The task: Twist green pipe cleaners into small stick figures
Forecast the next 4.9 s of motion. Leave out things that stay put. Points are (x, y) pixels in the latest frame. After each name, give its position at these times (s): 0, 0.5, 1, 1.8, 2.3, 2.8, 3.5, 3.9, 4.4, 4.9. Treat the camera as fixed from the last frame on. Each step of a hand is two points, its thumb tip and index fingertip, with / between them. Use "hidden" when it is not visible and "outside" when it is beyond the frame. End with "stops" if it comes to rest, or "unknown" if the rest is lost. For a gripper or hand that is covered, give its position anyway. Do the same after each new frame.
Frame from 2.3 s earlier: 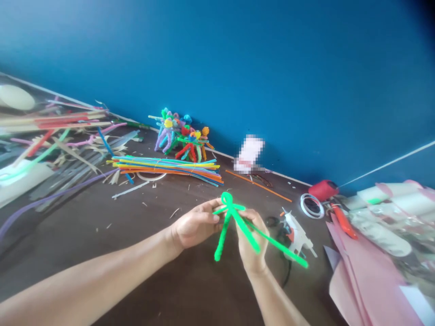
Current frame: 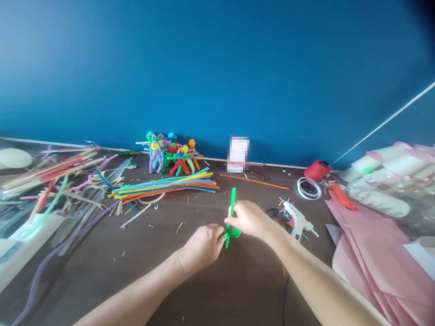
green pipe cleaner stick figure: (230, 232) (221, 222) (221, 220) (220, 219) (228, 244) (223, 236) (222, 219) (225, 235) (227, 220) (227, 221)
left hand: (224, 236)/(225, 241) (217, 224)/(216, 233) (222, 220)/(219, 226) (219, 216)/(216, 227) (227, 247)/(219, 256) unknown
right hand: (228, 220)/(232, 225) (229, 234)/(224, 240) (233, 241)/(223, 236) (238, 242)/(234, 249) (232, 222)/(232, 226) (220, 225)/(220, 231) (241, 238)/(237, 246) (236, 226)/(234, 231) (235, 220)/(233, 218) (229, 226)/(230, 225)

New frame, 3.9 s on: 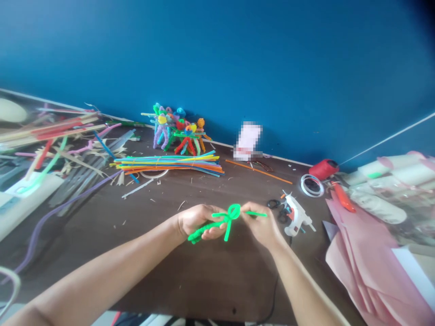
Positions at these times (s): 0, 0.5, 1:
green pipe cleaner stick figure: (228, 218) (232, 205) (232, 205)
left hand: (225, 218)/(221, 226) (230, 207)/(232, 210) (234, 210)/(232, 211)
right hand: (240, 211)/(237, 215) (241, 205)/(238, 204) (234, 210)/(234, 210)

